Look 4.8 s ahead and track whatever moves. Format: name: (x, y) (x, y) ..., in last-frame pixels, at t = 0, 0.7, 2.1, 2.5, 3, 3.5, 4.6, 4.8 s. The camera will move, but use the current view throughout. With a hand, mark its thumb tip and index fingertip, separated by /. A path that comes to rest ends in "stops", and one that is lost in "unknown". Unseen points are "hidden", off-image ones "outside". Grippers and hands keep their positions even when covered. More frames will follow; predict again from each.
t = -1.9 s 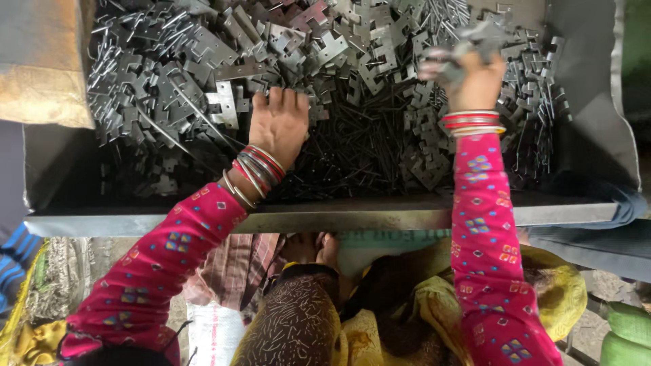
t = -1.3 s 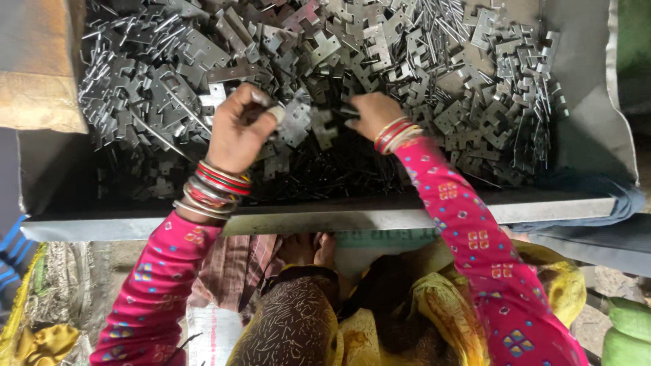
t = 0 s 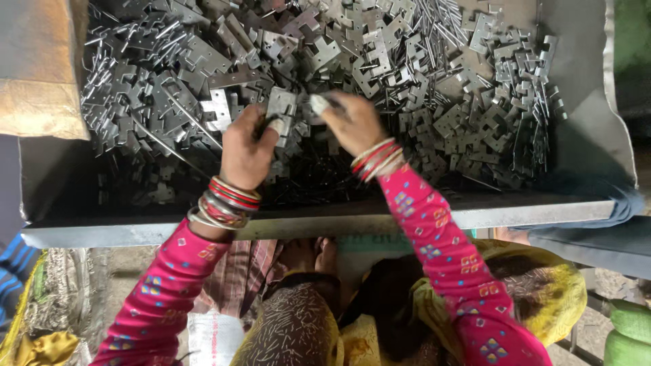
notched steel hinge leaf: hidden (358, 101) hidden (313, 69) (351, 93) hidden hidden hidden
notched steel hinge leaf: hidden hidden (361, 125) (304, 59) (335, 89) hidden hidden hidden
left hand: (278, 127)/(277, 111) (20, 19)/outside (346, 127)/(355, 118) (296, 71)/(302, 64) (330, 103)/(322, 77) (119, 57)/(110, 25) (23, 36)/(14, 23) (1, 28)/outside
right hand: (323, 107)/(319, 101) (370, 81)/(376, 74) (370, 106)/(370, 94) (370, 98)/(369, 84) (366, 79)/(352, 75) (358, 84)/(370, 71) (373, 107)/(384, 100) (370, 112)/(384, 97)

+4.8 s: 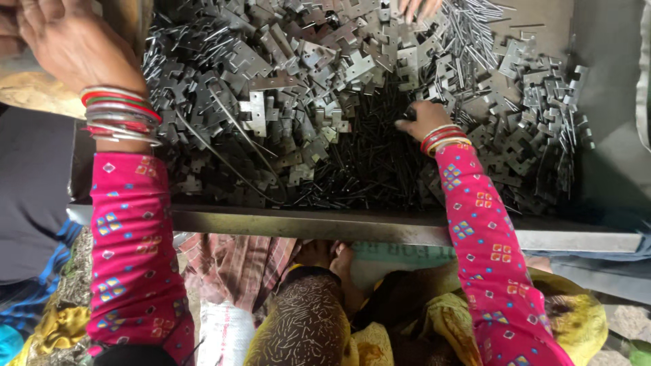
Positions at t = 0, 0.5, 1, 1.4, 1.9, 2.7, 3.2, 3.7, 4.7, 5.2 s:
notched steel hinge leaf: hidden hidden (330, 110) (331, 98) (298, 89) hidden hidden hidden hidden hidden
notched steel hinge leaf: hidden hidden (462, 84) (402, 108) (310, 99) hidden hidden hidden hidden hidden
notched steel hinge leaf: hidden hidden hidden hidden hidden (471, 101) (484, 100) (433, 107) (339, 120) (285, 67)
notched steel hinge leaf: hidden hidden hidden hidden hidden hidden hidden (330, 154) (331, 113) (269, 56)
left hand: (79, 18)/(70, 1) (348, 126)/(350, 112) (313, 99)/(312, 75) (318, 113)/(323, 97) (293, 112)/(297, 94) (137, 14)/outside (336, 155)/(337, 150) (330, 134)/(331, 119) (322, 132)/(323, 116) (252, 90)/(259, 68)
right hand: (398, 124)/(413, 111) (404, 126)/(410, 110) (465, 67)/(459, 64) (395, 96)/(381, 92) (396, 123)/(414, 113) (474, 91)/(476, 80) (482, 96)/(478, 81) (394, 137)/(389, 129) (358, 135)/(364, 116) (433, 111)/(442, 106)

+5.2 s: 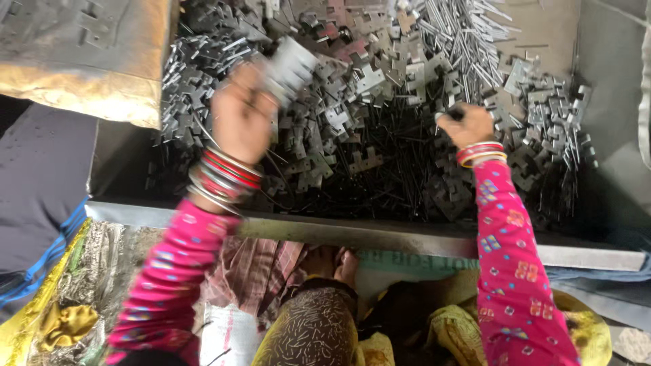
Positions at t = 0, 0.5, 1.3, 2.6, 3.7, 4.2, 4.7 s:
notched steel hinge leaf: hidden (439, 115) (496, 102) (368, 128) hidden hidden hidden
notched steel hinge leaf: hidden hidden hidden hidden (431, 94) (532, 85) (503, 87)
right hand: (438, 118)/(447, 113) (444, 106)/(439, 104) (508, 90)/(498, 91) (385, 122)/(388, 113) (457, 88)/(459, 85) (535, 78)/(520, 74) (409, 120)/(422, 112)

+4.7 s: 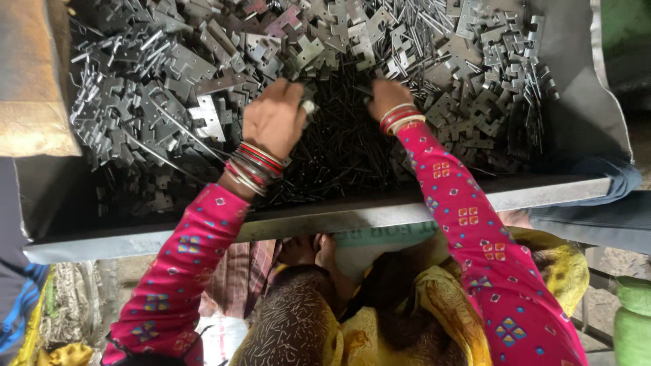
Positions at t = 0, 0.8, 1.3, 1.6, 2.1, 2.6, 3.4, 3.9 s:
notched steel hinge leaf: (443, 46) (404, 55) (297, 111) hidden hidden hidden hidden hidden
notched steel hinge leaf: hidden (281, 64) (287, 105) (167, 61) hidden hidden hidden hidden
notched steel hinge leaf: hidden hidden hidden hidden (366, 87) (490, 51) (401, 61) hidden
left hand: (304, 110)/(297, 94) (273, 82)/(269, 62) (283, 119)/(285, 97) (158, 102)/(160, 85) (135, 96)/(116, 76) (288, 87)/(272, 64) (257, 78)/(264, 73) (310, 131)/(303, 111)
right hand: (365, 95)/(376, 85) (396, 58)/(391, 57) (352, 116)/(367, 103) (398, 125)/(420, 110) (390, 78)/(392, 72) (502, 39)/(487, 36) (388, 65)/(388, 59) (311, 112)/(304, 103)

